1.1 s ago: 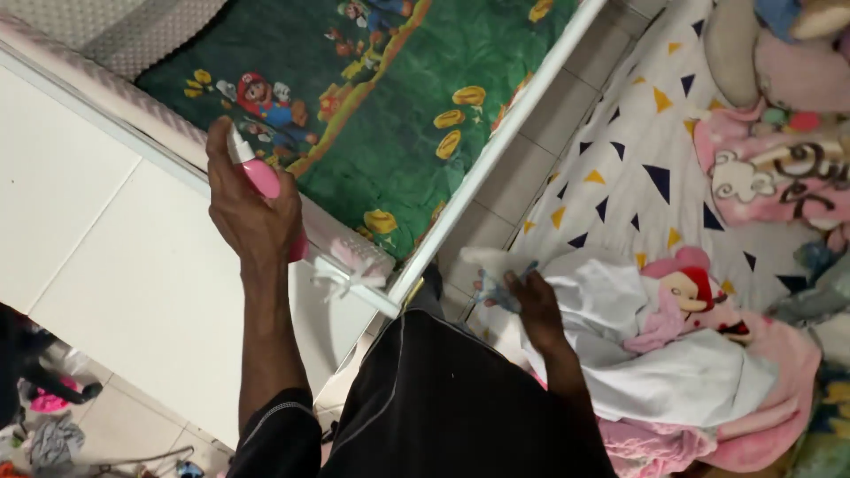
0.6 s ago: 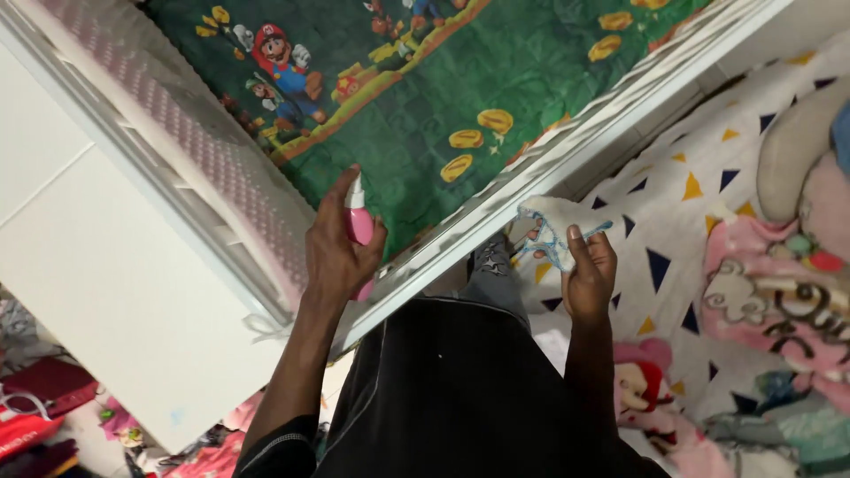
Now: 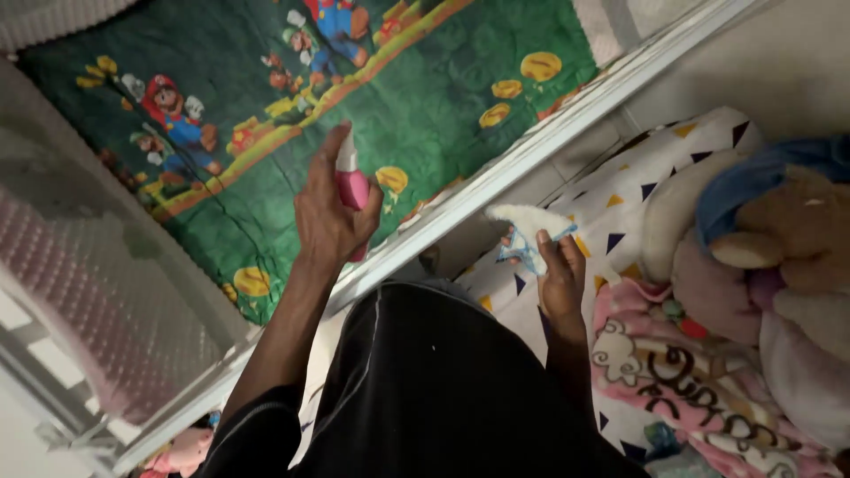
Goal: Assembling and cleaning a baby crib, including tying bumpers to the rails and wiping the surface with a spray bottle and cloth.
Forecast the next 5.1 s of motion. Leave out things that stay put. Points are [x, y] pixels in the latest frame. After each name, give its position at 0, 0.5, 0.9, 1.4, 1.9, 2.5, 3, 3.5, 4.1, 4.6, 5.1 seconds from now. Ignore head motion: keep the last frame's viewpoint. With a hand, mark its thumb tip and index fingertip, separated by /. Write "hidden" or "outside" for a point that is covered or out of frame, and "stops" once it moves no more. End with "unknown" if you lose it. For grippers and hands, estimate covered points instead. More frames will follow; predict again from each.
pink spray bottle: [353, 191] [523, 66] outside outside outside [31, 181] [168, 268] [232, 309] [389, 150] [467, 40] outside
white cloth with blue trim: [531, 234] [636, 104] outside outside outside [506, 30] [402, 118] [395, 118] [478, 50] [551, 35] [542, 21]
left hand: [373, 186]/[347, 131] [524, 65]/[537, 5] outside outside outside [36, 173]/outside unknown
right hand: [543, 233]/[526, 219] [653, 99]/[638, 87] outside outside outside [510, 30]/[497, 31] [406, 121]/[396, 120] [413, 120]/[415, 120] [498, 52]/[503, 56] [572, 29]/[570, 42] [563, 11]/[557, 15]

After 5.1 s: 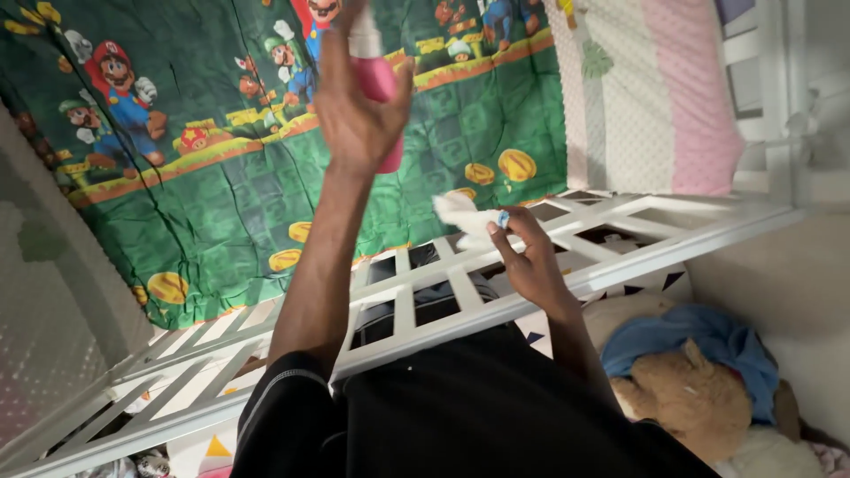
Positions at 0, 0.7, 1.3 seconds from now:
pink spray bottle: [379, 88] [514, 257] outside
white cloth with blue trim: [473, 220] [483, 221] [491, 120]
left hand: [407, 63]/[370, 8] [431, 224]/[427, 185] [498, 123]/[492, 99]
right hand: [492, 224]/[490, 217] [522, 231]/[512, 220] outside

